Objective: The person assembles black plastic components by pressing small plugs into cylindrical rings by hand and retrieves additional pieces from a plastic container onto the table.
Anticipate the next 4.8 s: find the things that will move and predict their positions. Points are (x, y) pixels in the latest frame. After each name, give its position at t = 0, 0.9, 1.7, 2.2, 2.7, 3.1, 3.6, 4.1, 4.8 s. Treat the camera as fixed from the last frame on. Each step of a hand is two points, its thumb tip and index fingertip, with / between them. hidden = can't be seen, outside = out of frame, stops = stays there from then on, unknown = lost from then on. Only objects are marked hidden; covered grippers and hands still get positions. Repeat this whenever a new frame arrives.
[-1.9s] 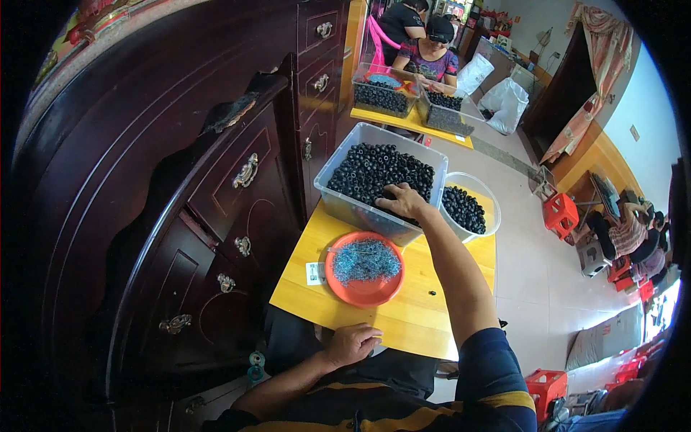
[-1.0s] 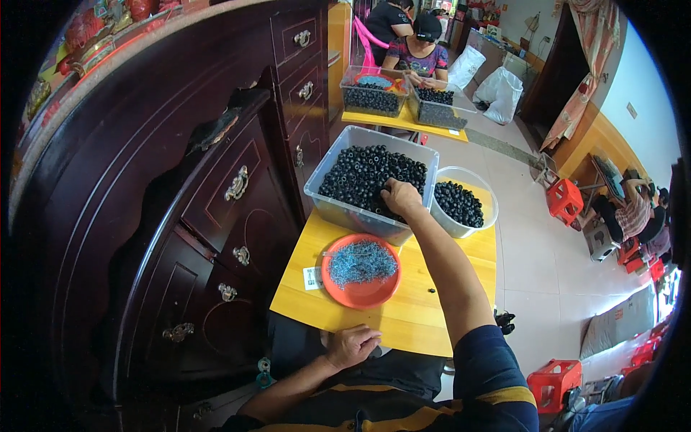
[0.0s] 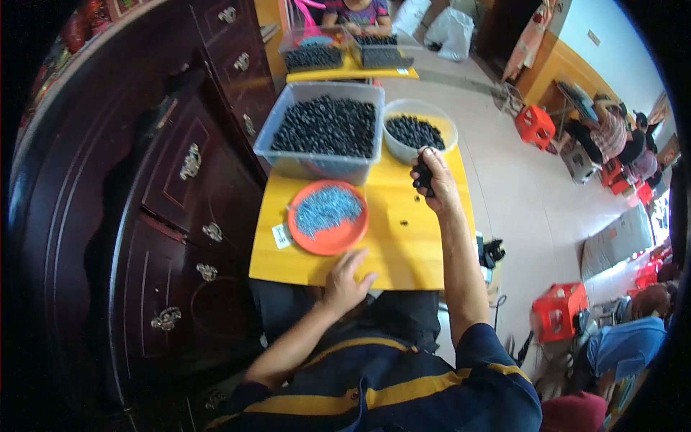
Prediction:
handful of black plastic pieces: (423, 176) (419, 225) (410, 232) (410, 232) (412, 227) (414, 220) (410, 226) stops
left hand: (373, 275)/(365, 254) (409, 250)/(401, 212) (405, 211)/(399, 190) (409, 217)/(404, 195) (405, 270)/(391, 230) (414, 233)/(404, 203) (394, 241)/(388, 218) (393, 244)/(383, 252) (393, 238)/(382, 246)
right hand: (426, 150)/(422, 154) (418, 220)/(423, 211) (427, 226)/(426, 216) (434, 221)/(429, 213) (450, 209)/(448, 201) (433, 190)/(427, 181) (461, 206)/(445, 195) (445, 207)/(441, 208) (450, 205)/(443, 206)

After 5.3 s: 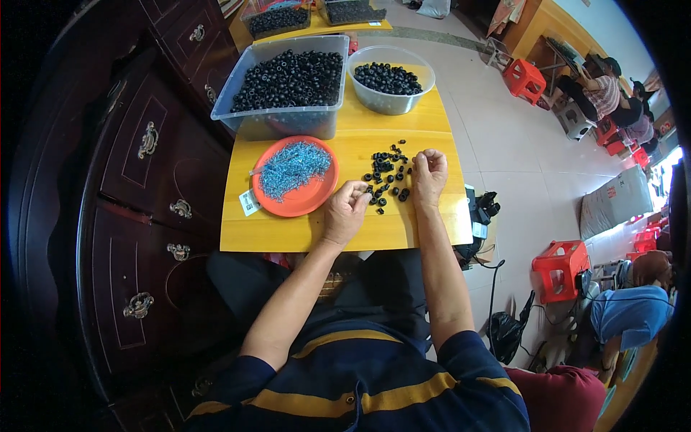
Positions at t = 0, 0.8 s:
right hand: (420, 152)/(424, 153) (435, 154)/(432, 163)

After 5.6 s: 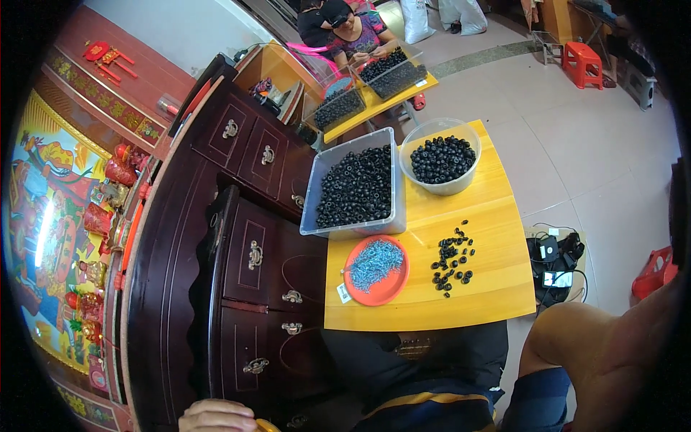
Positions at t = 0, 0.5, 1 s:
small glass cup of amber drink: (265, 426) (106, 312) (95, 310)
left hand: outside/(236, 428) (96, 313)/(83, 295) (93, 304)/(90, 296)

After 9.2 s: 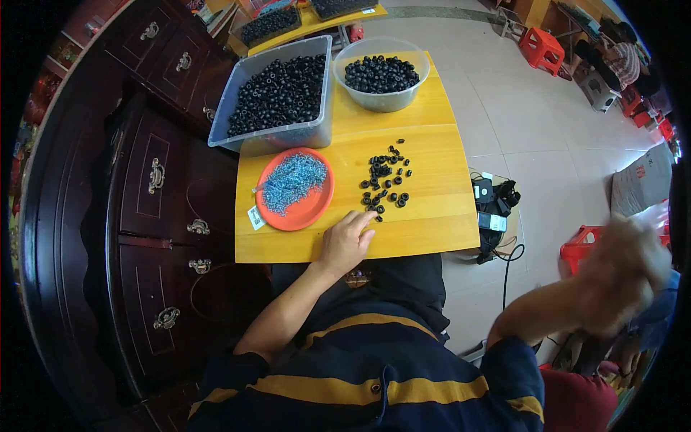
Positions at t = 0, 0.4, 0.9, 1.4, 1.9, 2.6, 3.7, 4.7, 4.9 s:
small black plastic plug: (379, 219) (368, 225) (354, 234) (351, 233) (351, 233) (351, 233) (351, 233) (352, 229) (355, 222)
left hand: (372, 232)/(375, 213) (378, 231)/(380, 220) (357, 239)/(356, 230) (285, 212)/(283, 209) (300, 214)/(300, 210) (318, 199)/(319, 191) (369, 220)/(370, 214) (353, 233)/(354, 225) (357, 227)/(355, 219)
right hand: (644, 295)/(646, 269) (415, 195)/(412, 197) (377, 215)/(382, 207) (386, 213)/(390, 206) (375, 219)/(383, 212) (379, 219)/(380, 211) (377, 224)/(379, 211) (384, 219)/(385, 206) (383, 221)/(385, 210)

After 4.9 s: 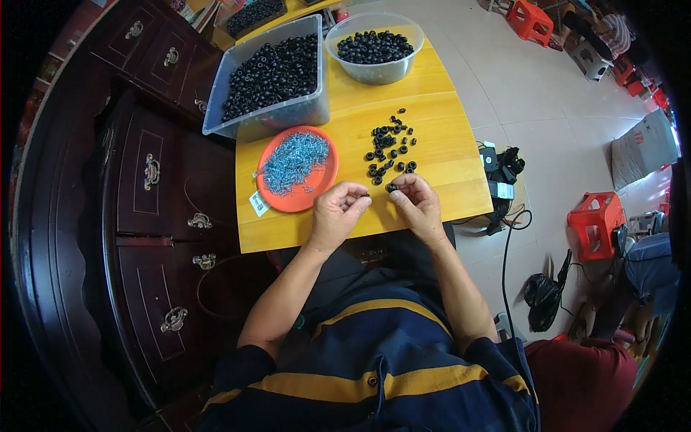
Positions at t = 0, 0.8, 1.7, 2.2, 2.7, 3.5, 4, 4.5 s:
black plastic ring: (391, 188) (378, 214) (368, 224) (366, 242) (360, 241) (358, 258) stops
small black plastic plug: (365, 195) (372, 216) (364, 225) (362, 242) (356, 241) (353, 258) stops
left hand: (367, 201)/(364, 193) (367, 221)/(373, 209) (362, 233)/(359, 222) (366, 258)/(369, 230) (366, 255)/(363, 236) (365, 267)/(360, 249) stops
right hand: (394, 193)/(395, 182) (387, 215)/(377, 206) (377, 223)/(375, 218) (372, 236)/(376, 231) (366, 236)/(371, 234) (362, 255)/(370, 252) (366, 245)/(369, 241) (362, 247)/(370, 245)

